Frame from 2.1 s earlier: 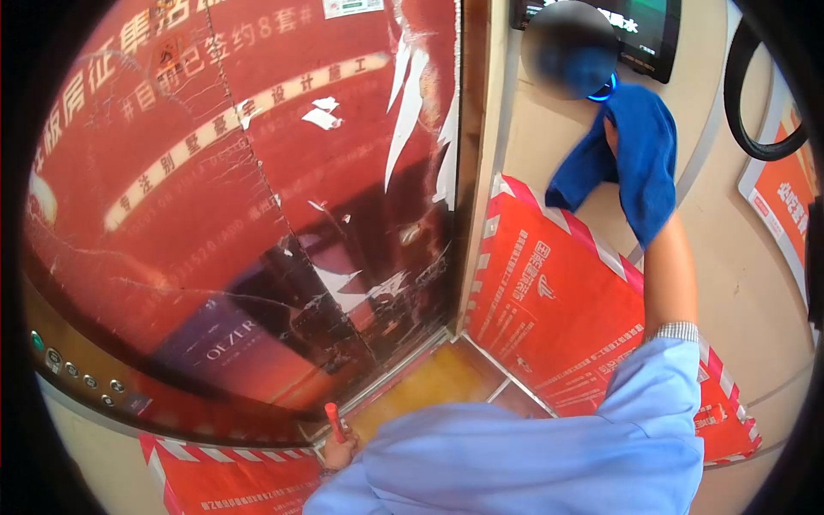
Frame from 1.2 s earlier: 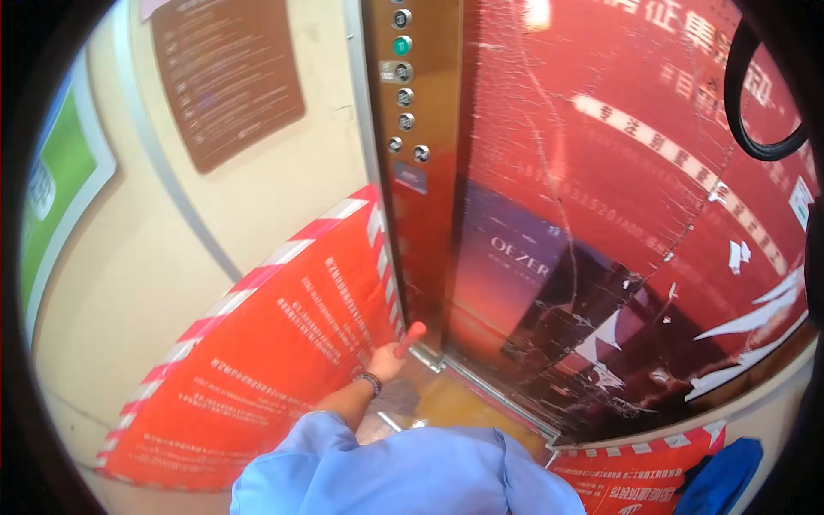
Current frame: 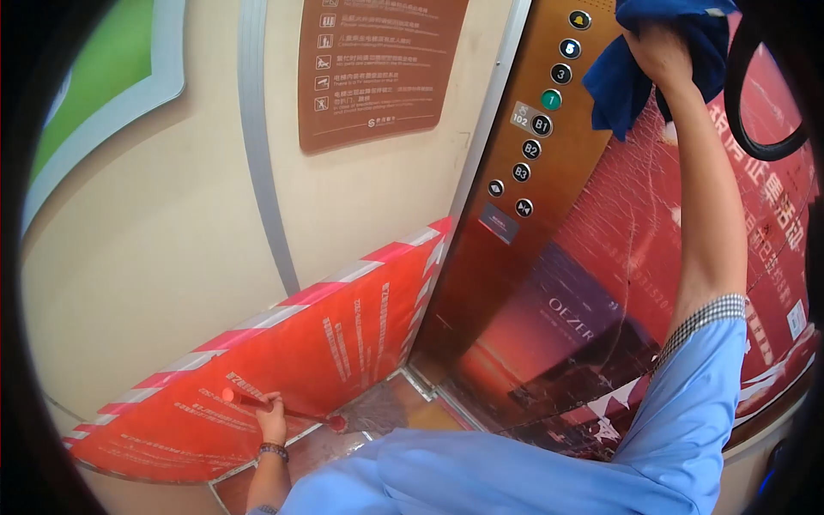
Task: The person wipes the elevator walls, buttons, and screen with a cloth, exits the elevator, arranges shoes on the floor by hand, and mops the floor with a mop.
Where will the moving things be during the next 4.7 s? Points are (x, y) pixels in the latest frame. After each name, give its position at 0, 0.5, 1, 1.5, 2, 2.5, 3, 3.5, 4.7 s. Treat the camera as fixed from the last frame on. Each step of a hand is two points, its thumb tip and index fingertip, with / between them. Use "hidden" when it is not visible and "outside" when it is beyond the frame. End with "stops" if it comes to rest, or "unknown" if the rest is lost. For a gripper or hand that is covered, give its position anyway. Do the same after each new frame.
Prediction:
blue cloth: (637, 64) (581, 147) (569, 195) (526, 206) (506, 200) (509, 221) (514, 222) (514, 211) (507, 238)
left hand: (278, 397)/(278, 395) (262, 390)/(265, 390) (257, 391)/(260, 392) (250, 392)/(255, 393) stops
right hand: (629, 32)/(637, 23) (575, 102)/(582, 96) (559, 164)/(562, 158) (515, 174)/(516, 168) (489, 180)/(497, 174) (492, 204)/(495, 198) (496, 211)/(503, 208) (494, 193)/(504, 186) (488, 231)/(495, 220)

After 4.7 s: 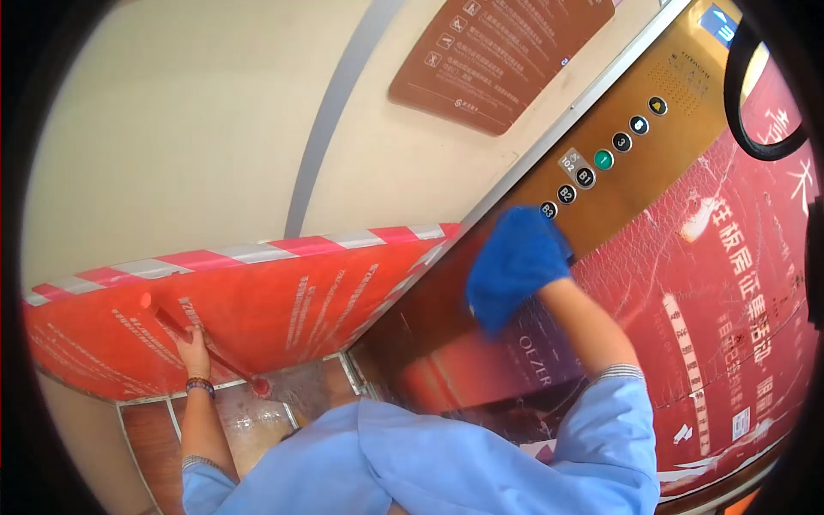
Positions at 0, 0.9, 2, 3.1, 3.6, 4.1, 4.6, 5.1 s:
blue cloth: (518, 264) (624, 186) (521, 118) (474, 200) (272, 215) hidden (114, 256) (336, 293)
red-handled mop: (219, 358) (220, 359) (224, 357) (220, 360) (206, 365) (185, 329) (194, 330) (191, 333)
right hand: (504, 251)/(513, 244) (621, 146)/(626, 148) (511, 68)/(530, 54) (484, 159)/(497, 153) (242, 201)/(239, 160) unknown

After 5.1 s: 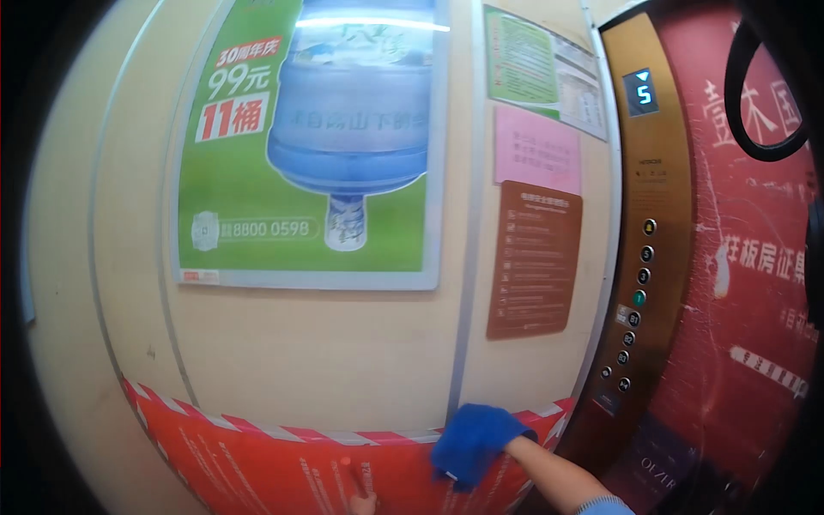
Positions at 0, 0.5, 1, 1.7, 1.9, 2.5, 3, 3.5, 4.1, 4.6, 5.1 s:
blue cloth: (476, 443) outside outside outside outside outside outside outside (611, 489) (649, 475) (666, 473)
red-handled mop: (360, 489) (382, 509) outside outside outside outside outside outside outside outside outside
left hand: (373, 488)/(376, 495) (396, 507)/(397, 513) outside outside outside outside outside outside outside outside outside
right hand: (462, 431)/(462, 425) outside outside outside outside outside outside outside (617, 500)/(614, 499) (658, 472)/(655, 472) (671, 459)/(667, 461)

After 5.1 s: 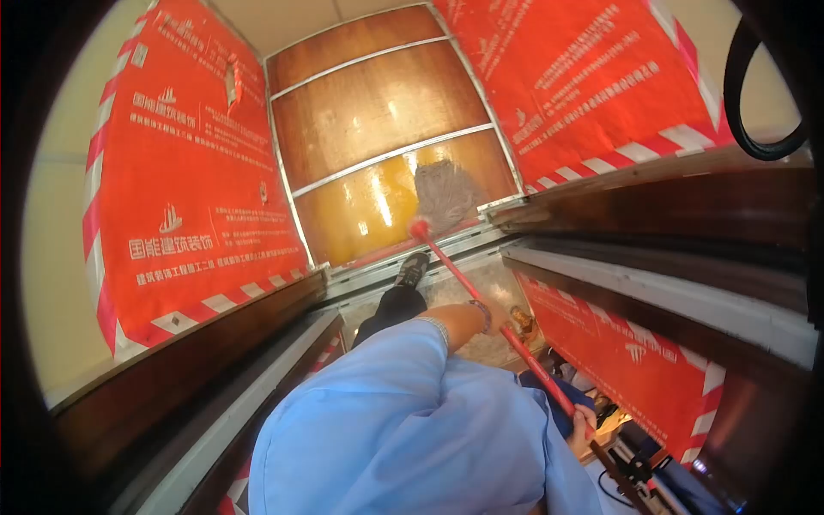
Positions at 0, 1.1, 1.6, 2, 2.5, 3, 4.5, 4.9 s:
blue cloth: (556, 397) (596, 419) (579, 480) (496, 462) (496, 453) (506, 472) (473, 506) (488, 511)
red-handled mop: (479, 299) (530, 355) (528, 427) (442, 427) (442, 423) (452, 445) (439, 468) (446, 478)
left hand: (496, 333)/(497, 325) (529, 337)/(524, 329) (529, 420)/(525, 409) (437, 413)/(430, 406) (426, 401)/(424, 393) (439, 423)/(437, 411) (439, 446)/(434, 442) (441, 456)/(437, 449)
right hand: (579, 411)/(578, 405) (594, 448)/(598, 439) (584, 497)/(588, 494) (501, 467)/(503, 463) (492, 465)/(494, 460) (503, 490)/(505, 484) (491, 514)/(492, 511) outside/(494, 514)

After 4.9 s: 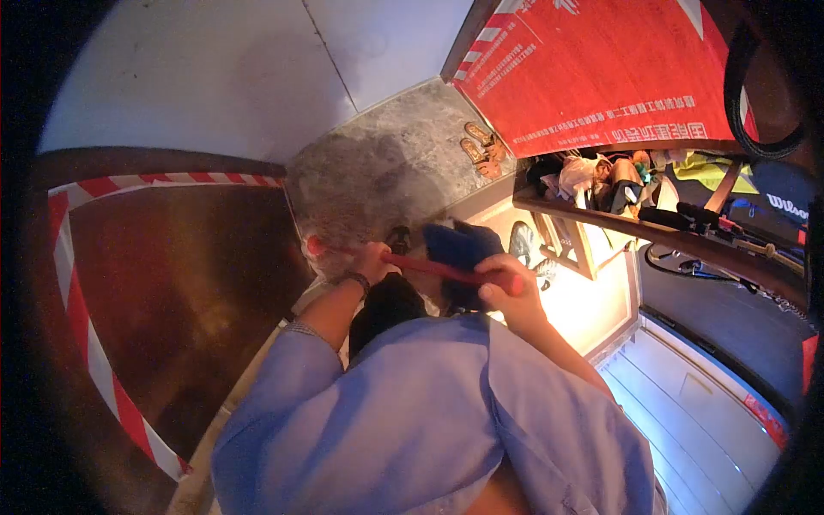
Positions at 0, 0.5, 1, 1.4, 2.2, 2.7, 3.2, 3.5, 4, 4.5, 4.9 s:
blue cloth: (461, 261) (601, 341) (604, 394) (527, 399) (424, 429) (518, 443) (509, 440) (509, 451) (507, 450) (484, 457) (486, 455)
red-handled mop: (390, 259) (518, 298) (558, 328) (460, 353) (387, 410) (477, 385) (486, 401) (482, 405) (482, 407) (458, 390) (460, 398)
left hand: (396, 265)/(389, 256) (512, 277)/(504, 270) (557, 307)/(554, 305) (479, 324)/(469, 321) (399, 379)/(394, 381) (484, 343)/(479, 339) (498, 367)/(494, 356) (480, 368)/(486, 353) (481, 374)/(488, 359) (459, 342)/(459, 337) (464, 355)/(461, 347)
right hand: (474, 289)/(479, 276) (608, 366)/(609, 364) (616, 409)/(622, 407) (557, 417)/(567, 410) (458, 439)/(450, 436) (543, 450)/(544, 450) (523, 443)/(527, 437) (509, 453)/(514, 444) (506, 451)/(510, 442) (476, 458)/(481, 449) (476, 457)/(480, 447)

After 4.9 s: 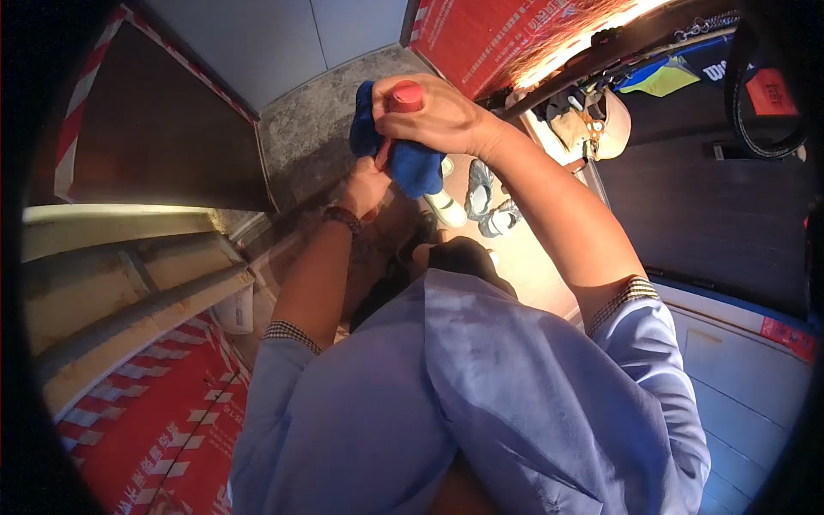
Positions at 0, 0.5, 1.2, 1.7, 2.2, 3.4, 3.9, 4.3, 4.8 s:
blue cloth: (402, 152) (416, 153) (493, 164) (429, 126) (418, 100) (416, 84) (417, 81) (412, 75) (417, 70)
red-handled mop: (381, 161) (387, 163) (417, 177) (403, 128) (405, 128) (381, 161) (381, 157) (377, 155) (375, 154)
black leather shoe: hidden hidden (569, 287) (569, 287) (569, 287) (515, 297) (517, 292) (515, 292) (509, 295)
left hand: (396, 166)/(395, 164) (396, 169)/(388, 157) (438, 184)/(436, 156) (421, 108)/(410, 105) (420, 82)/(414, 88) (440, 66)/(427, 67) (440, 62)/(426, 63) (436, 54)/(422, 55) (441, 49)/(428, 50)
right hand: (381, 130)/(387, 118) (391, 125)/(398, 118) (465, 164)/(473, 143) (501, 183)/(496, 172) (383, 358)/(385, 357) (474, 285)/(476, 291) (438, 285)/(443, 286) (423, 283)/(438, 293) (426, 286)/(429, 294)

